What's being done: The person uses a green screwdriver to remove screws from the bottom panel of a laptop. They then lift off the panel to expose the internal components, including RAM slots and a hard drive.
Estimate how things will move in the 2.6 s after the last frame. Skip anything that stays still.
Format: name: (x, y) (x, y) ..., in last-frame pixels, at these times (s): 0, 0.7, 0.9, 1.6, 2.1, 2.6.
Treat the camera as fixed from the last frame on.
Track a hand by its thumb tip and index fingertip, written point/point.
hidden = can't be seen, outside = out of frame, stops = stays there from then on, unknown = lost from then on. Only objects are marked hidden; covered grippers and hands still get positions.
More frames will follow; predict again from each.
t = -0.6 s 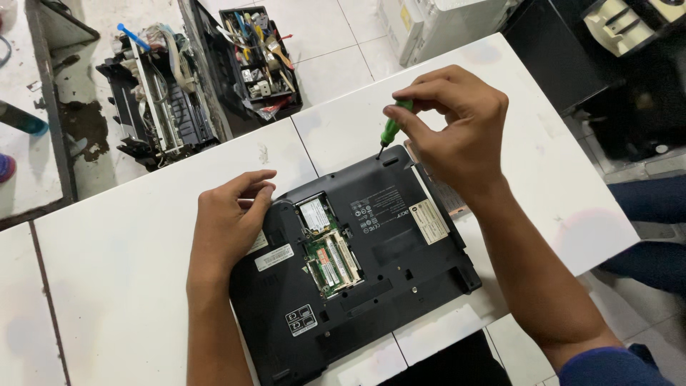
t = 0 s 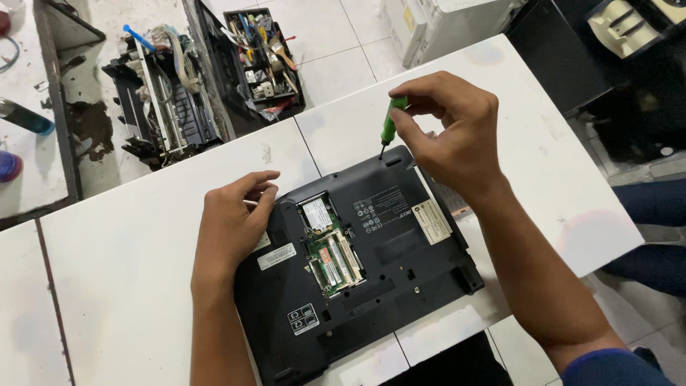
green screwdriver: (391, 123) (391, 125) (392, 121) (389, 120) (402, 116) (447, 131)
left hand: (271, 190)/(280, 176) (263, 185)/(272, 175) (258, 182)/(267, 176) (253, 181)/(246, 223) (250, 180)/(243, 216) (243, 181)/(239, 220)
right hand: (393, 110)/(392, 95) (388, 113)/(392, 89) (399, 108)/(393, 83) (387, 115)/(388, 90) (400, 109)/(403, 91) (451, 130)/(461, 112)

